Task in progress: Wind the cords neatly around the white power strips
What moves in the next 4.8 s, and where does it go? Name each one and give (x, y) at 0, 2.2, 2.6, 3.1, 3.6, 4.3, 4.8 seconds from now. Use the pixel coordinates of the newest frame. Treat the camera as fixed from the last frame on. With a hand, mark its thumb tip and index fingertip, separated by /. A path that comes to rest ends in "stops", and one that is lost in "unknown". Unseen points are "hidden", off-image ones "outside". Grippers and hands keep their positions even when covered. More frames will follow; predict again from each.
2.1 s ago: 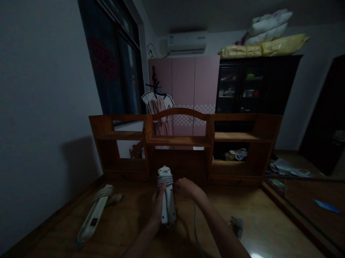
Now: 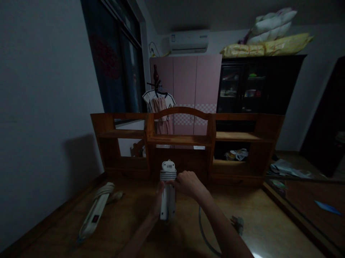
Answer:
white power strip with gray cord: (168, 190) (174, 183) (183, 196) (190, 202) (198, 216) (171, 191) (173, 190)
right hand: (170, 181)/(180, 183) (180, 182)/(183, 184) (184, 185)/(185, 183) (185, 192)/(187, 188) (199, 191)/(199, 190) (188, 187)/(187, 187) (179, 184)/(190, 183)

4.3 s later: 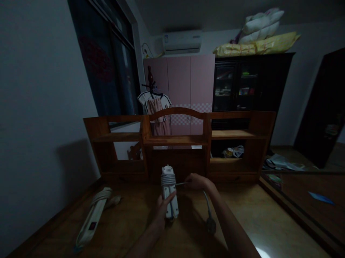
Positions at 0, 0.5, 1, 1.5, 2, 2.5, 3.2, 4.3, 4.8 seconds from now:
white power strip with gray cord: (170, 192) (171, 191) (169, 192) (169, 191) (162, 188) (157, 187) (171, 187) (174, 193) (191, 207)
left hand: (174, 192)/(173, 191) (174, 195)/(172, 190) (173, 191)/(171, 189) (172, 191)/(169, 185) (168, 189)/(159, 180) (161, 186)/(156, 183) (170, 197)/(170, 187) (166, 200)/(174, 186) (183, 214)/(187, 202)
right hand: (186, 187)/(186, 187) (177, 185)/(188, 183) (174, 183)/(185, 185) (174, 181)/(184, 182) (182, 182)/(183, 182) (180, 182)/(180, 180) unknown

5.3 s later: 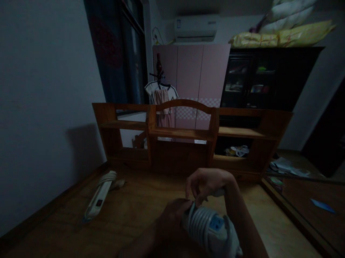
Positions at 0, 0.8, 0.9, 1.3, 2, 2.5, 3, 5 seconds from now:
white power strip with gray cord: (198, 224) (172, 183) (172, 183) (171, 181) (169, 178) (171, 182) (171, 179) hidden
left hand: (192, 229)/(194, 203) (175, 182)/(174, 181) (175, 181)/(174, 179) (175, 181)/(172, 178) (173, 178)/(170, 174) (173, 181)/(176, 180) (175, 188)/(175, 177) (191, 208)/(185, 185)
right hand: (200, 204)/(187, 196) (182, 178)/(182, 181) (182, 178)/(182, 181) (187, 182)/(181, 177) (180, 168)/(179, 177) (177, 174)/(178, 177) (167, 183)/(182, 172) unknown

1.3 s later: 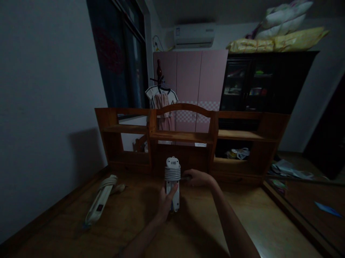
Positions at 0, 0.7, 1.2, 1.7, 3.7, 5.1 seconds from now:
white power strip with gray cord: (172, 184) (170, 181) (172, 186) (172, 182) hidden (265, 213)
left hand: (176, 184)/(174, 181) (174, 182)/(171, 178) (174, 184)/(177, 184) (176, 191)/(176, 181) (193, 212)/(186, 188) (192, 210)/(191, 191)
right hand: (188, 185)/(182, 180) (181, 171)/(180, 180) (178, 178)/(179, 181) (168, 186)/(183, 176) unknown

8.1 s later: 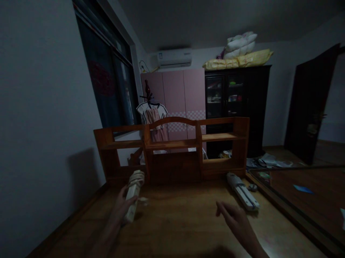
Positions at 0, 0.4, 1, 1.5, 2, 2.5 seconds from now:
off-white power strip with cream cord: (132, 196) (174, 184) (191, 203) (186, 201) (182, 197) (175, 190)
left hand: (135, 192)/(130, 185) (175, 194)/(179, 181) (188, 217)/(202, 218) (178, 212)/(187, 192) (176, 212)/(184, 194) (169, 204)/(174, 190)
right hand: (218, 206)/(219, 218) (199, 182)/(195, 191) (201, 191)/(194, 197) (196, 196)/(188, 190) (199, 187)/(193, 182) (201, 184)/(200, 183)

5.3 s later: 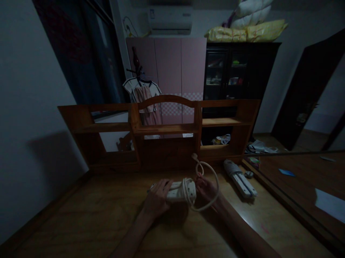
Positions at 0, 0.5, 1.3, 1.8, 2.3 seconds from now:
off-white power strip with cream cord: (173, 192) (161, 177) (159, 190) (170, 210) (171, 207)
left hand: (167, 198)/(174, 181) (164, 184)/(161, 178) (161, 183)/(169, 183) (173, 207)/(181, 212) (173, 197)/(178, 207)
right hand: (199, 176)/(198, 176) (198, 178)/(197, 176) (195, 177)/(187, 180) (196, 175)/(183, 185) unknown

